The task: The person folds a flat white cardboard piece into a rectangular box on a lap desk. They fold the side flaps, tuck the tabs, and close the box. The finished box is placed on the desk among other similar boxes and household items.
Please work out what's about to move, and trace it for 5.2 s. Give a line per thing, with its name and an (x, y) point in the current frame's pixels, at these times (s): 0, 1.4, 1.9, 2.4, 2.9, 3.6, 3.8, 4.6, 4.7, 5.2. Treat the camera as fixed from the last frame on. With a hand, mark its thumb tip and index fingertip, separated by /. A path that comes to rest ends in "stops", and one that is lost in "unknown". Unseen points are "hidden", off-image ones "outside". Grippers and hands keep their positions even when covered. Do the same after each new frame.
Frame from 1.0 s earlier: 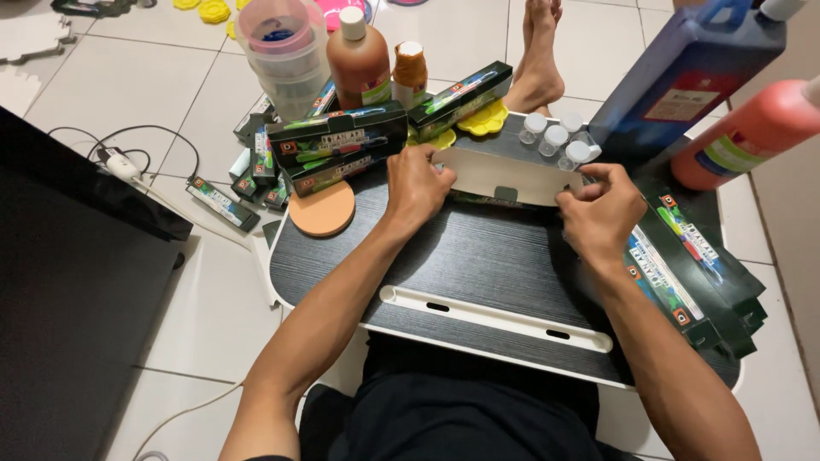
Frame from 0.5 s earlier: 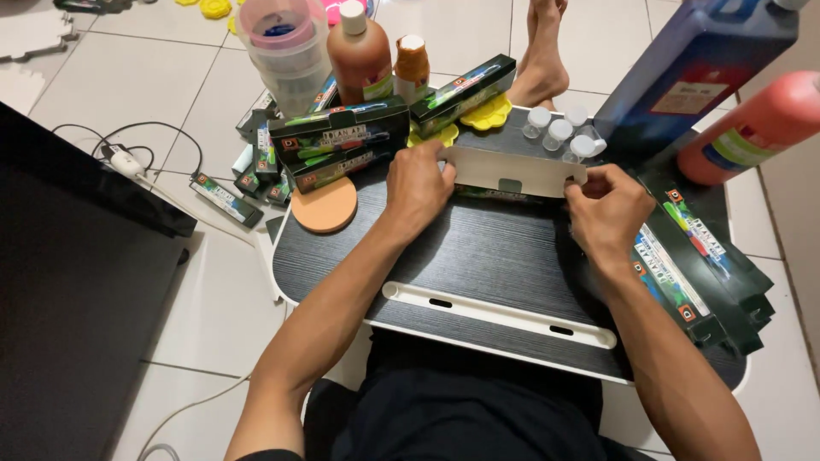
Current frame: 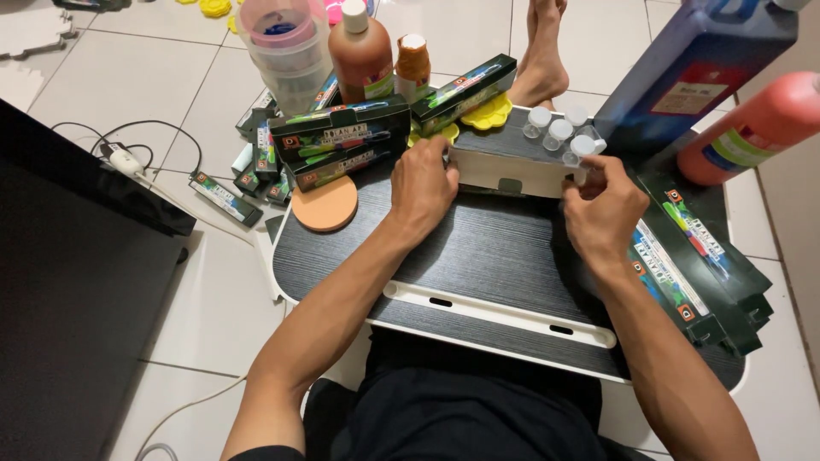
dark green printed cardboard box with white inside: (509, 177) (509, 179) (511, 178) (512, 180) (511, 186) (510, 188) (512, 189) (507, 193) (509, 193) (513, 195)
left hand: (449, 168)/(446, 152) (473, 167)/(465, 155) (474, 171)/(466, 160) (476, 172)/(469, 163) (479, 176)/(472, 167) (471, 185)/(465, 164) (473, 185)/(462, 170) (460, 206)/(463, 170) (460, 202)/(463, 173) (471, 194)/(467, 182)
right hand: (568, 185)/(580, 162) (543, 184)/(570, 167) (534, 188)/(567, 164) (540, 190)/(568, 166) (539, 191)/(569, 173) (557, 205)/(557, 181) (566, 209)/(561, 184) (568, 205)/(561, 182) (571, 200)/(565, 180) (567, 201)/(570, 186)

